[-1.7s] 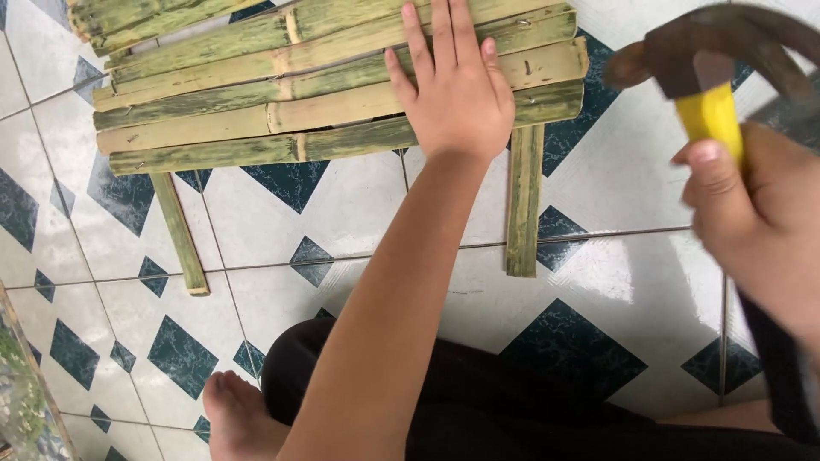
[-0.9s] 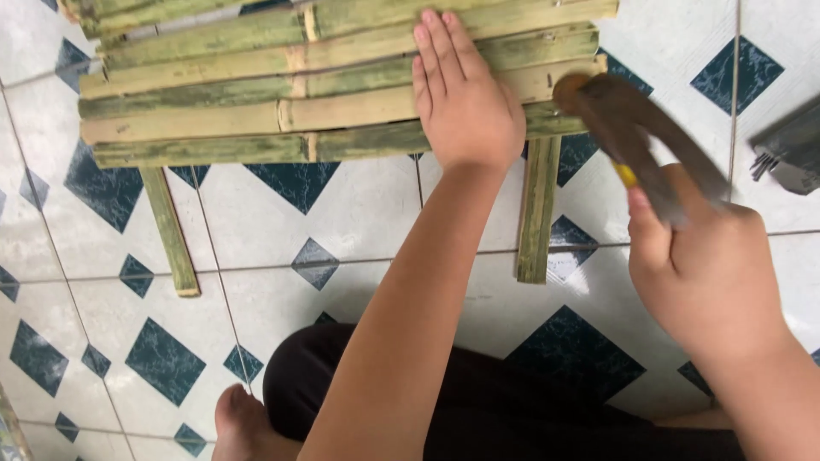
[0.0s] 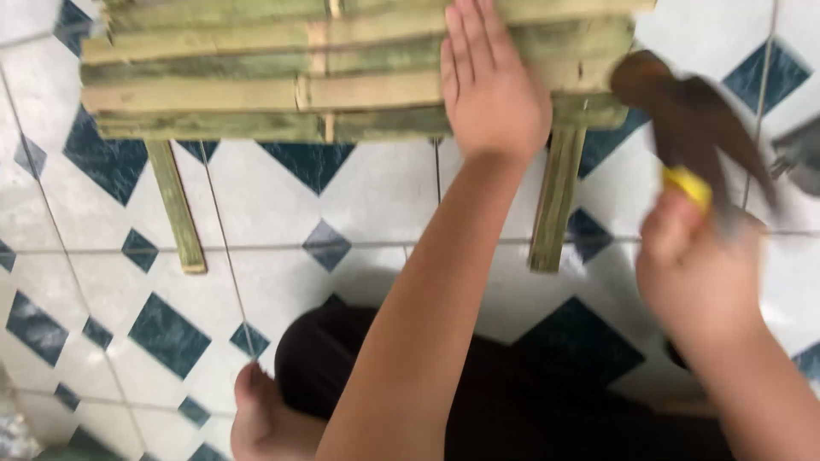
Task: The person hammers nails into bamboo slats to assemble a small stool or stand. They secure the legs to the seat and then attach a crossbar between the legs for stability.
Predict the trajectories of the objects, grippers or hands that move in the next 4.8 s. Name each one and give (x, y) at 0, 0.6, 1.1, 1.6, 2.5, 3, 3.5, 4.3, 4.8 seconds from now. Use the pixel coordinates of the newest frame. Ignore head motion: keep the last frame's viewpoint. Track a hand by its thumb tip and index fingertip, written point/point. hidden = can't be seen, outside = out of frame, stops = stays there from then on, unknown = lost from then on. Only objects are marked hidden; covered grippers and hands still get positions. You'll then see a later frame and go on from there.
claw hammer with yellow and black handle: (685, 205) (639, 195) (661, 189) (699, 161) (652, 194) (630, 200) (642, 210) (812, 452) hidden
left hand: (516, 74)/(481, 8) (516, 78)/(480, 14) (514, 79)/(480, 14) (511, 79)/(475, 18) (518, 87)/(481, 24) (519, 86)/(481, 23) (516, 77)/(494, 12) (365, 244)/(364, 206) (201, 209)/(208, 188)
right hand: (676, 191)/(665, 225) (653, 187)/(653, 226) (658, 180)/(665, 185) (688, 160)/(676, 229) (651, 192)/(660, 227) (635, 193)/(652, 234) (684, 179)/(691, 226) (720, 194)/(784, 194) (620, 174)/(667, 190)

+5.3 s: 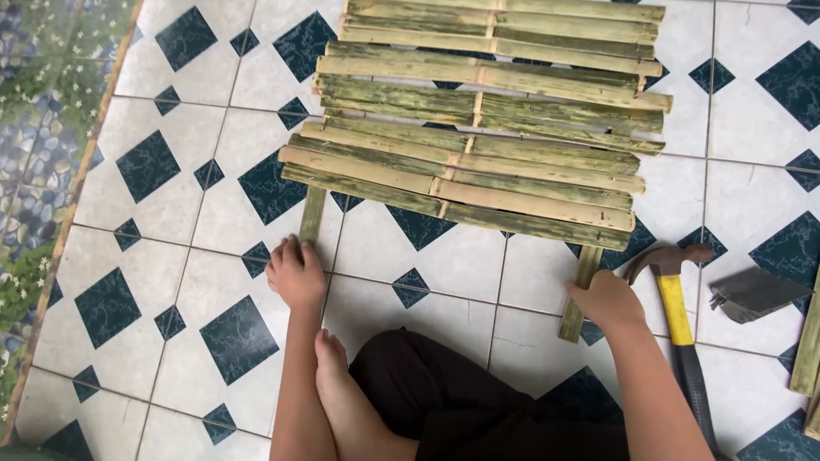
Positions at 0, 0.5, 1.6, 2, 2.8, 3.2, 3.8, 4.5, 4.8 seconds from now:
claw hammer with yellow and black handle: (679, 330) (679, 330) (679, 330) (679, 330) (679, 330) (679, 330) (679, 330) (679, 330) (802, 368)
bamboo slat panel with two legs: (478, 115) (474, 112) (484, 115) (487, 113) (475, 94) (477, 90) (525, 65) stops
left hand: (307, 243)/(295, 239) (307, 236)/(307, 254) (352, 291)/(324, 302) (350, 297)/(324, 302) (336, 254)/(323, 261) (331, 245)/(324, 249) (355, 260)/(325, 245) (392, 300)/(359, 272) (394, 302)/(363, 270)
right hand: (574, 284)/(611, 279) (588, 279)/(619, 288) (669, 180)/(619, 213) (656, 174)/(625, 200) (605, 192)/(599, 182) (684, 211)/(709, 209) (590, 282)/(611, 257) (703, 318)/(745, 308) (728, 317)/(733, 304)

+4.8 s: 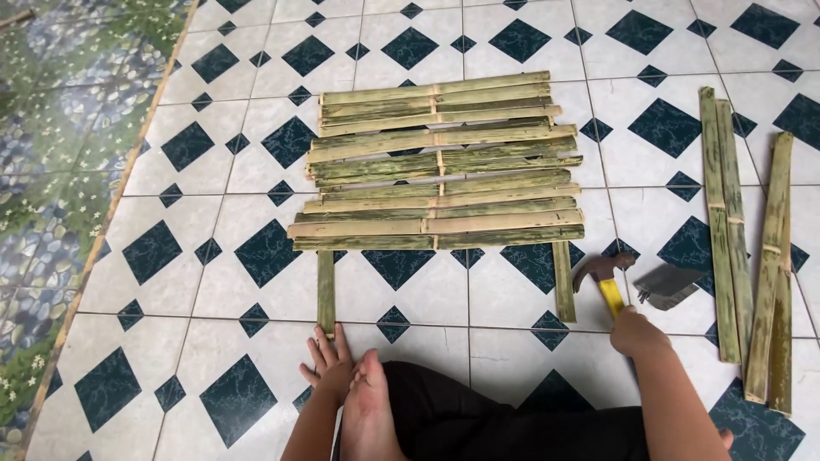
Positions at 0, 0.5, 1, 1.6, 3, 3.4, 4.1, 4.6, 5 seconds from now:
claw hammer with yellow and black handle: (620, 314) (638, 291) stops
long green bamboo slat: (719, 224) (719, 224) (719, 224) (719, 224) (719, 224) (719, 224) (728, 200) (602, 227) (530, 243)
yellowish-green bamboo slat: (770, 262) (770, 262) (788, 246) (772, 205) (783, 236) (771, 239) (771, 239) hidden hidden
left hand: (365, 354)/(336, 327) (370, 356)/(339, 328) (368, 343)/(340, 318) (381, 347)/(350, 322) (371, 352)/(335, 321) (368, 353)/(335, 326) (370, 347)/(338, 323) (372, 347)/(340, 322) (380, 343)/(347, 317)
right hand: (624, 332)/(627, 324) (718, 287)/(733, 297) (751, 348)/(782, 358) (784, 297)/(780, 302) (782, 331)/(809, 342) (725, 309)/(765, 309) (744, 298)/(750, 320) unknown

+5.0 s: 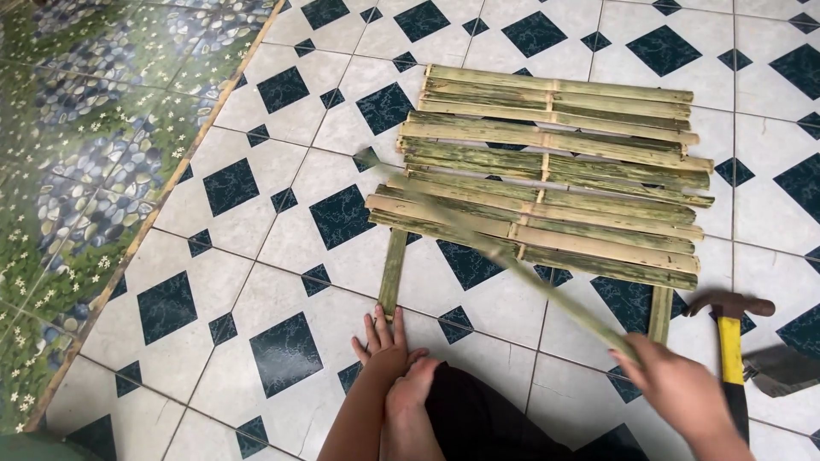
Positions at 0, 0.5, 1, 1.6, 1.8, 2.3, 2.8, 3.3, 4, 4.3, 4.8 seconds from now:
long green bamboo slat: (605, 281) (520, 276) (525, 275) (525, 267) (522, 266) (526, 262) (522, 264) (522, 264) stops

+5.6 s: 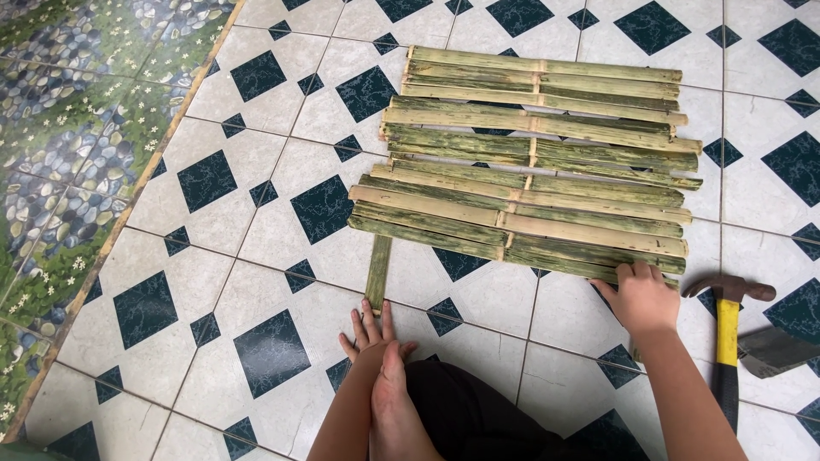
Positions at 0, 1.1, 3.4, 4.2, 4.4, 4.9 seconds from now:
bamboo slat panel with two legs: (533, 155) (533, 155) (526, 133) (548, 123) stops
long green bamboo slat: (507, 254) (518, 270) (568, 422) (556, 364) (549, 362) (539, 344)
left hand: (418, 344)/(385, 305) (413, 337)/(386, 301) (381, 242)/(374, 213) (409, 332)/(407, 309) (408, 332)/(403, 323) (416, 332)/(393, 324)
right hand: (595, 280)/(629, 280) (536, 299)/(543, 282) (370, 379)/(395, 419) (459, 351)/(426, 335) (455, 350)/(433, 337) (456, 343)/(424, 328)

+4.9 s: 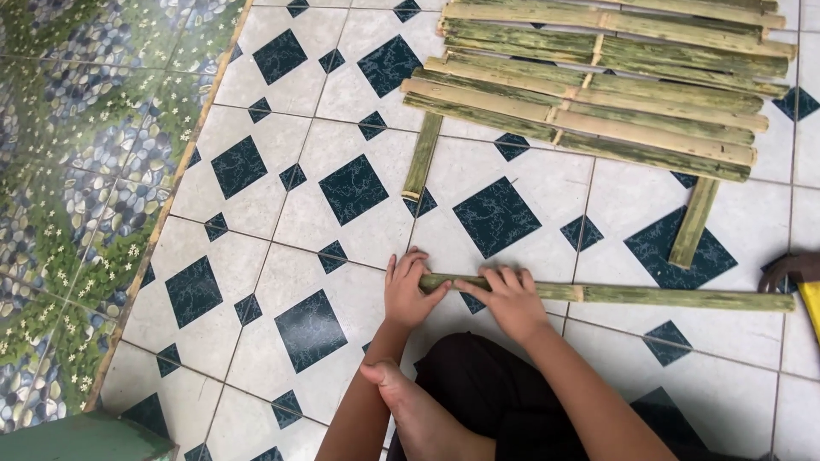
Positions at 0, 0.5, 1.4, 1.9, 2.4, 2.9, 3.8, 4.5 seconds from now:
claw hammer with yellow and black handle: (812, 314) (812, 314) (819, 312) (640, 245) stops
long green bamboo slat: (587, 295) (593, 279) (596, 287) (589, 278) (592, 266) (593, 262) (583, 277) (600, 283)
small metal nail: hidden hidden hidden outside outside outside (487, 268) (453, 284)
left hand: (453, 284)/(429, 277) (457, 280)/(437, 276) (462, 281)/(440, 278) (460, 278)/(434, 272) (456, 271)/(433, 265) (456, 267)/(433, 264) (428, 270)/(428, 263) (462, 282)/(457, 280)
right hand: (496, 295)/(462, 280) (753, 302)/(771, 269) (793, 295)/(808, 314) (703, 256)/(720, 243) outside outside (497, 267)/(502, 261) (502, 263)/(506, 260)

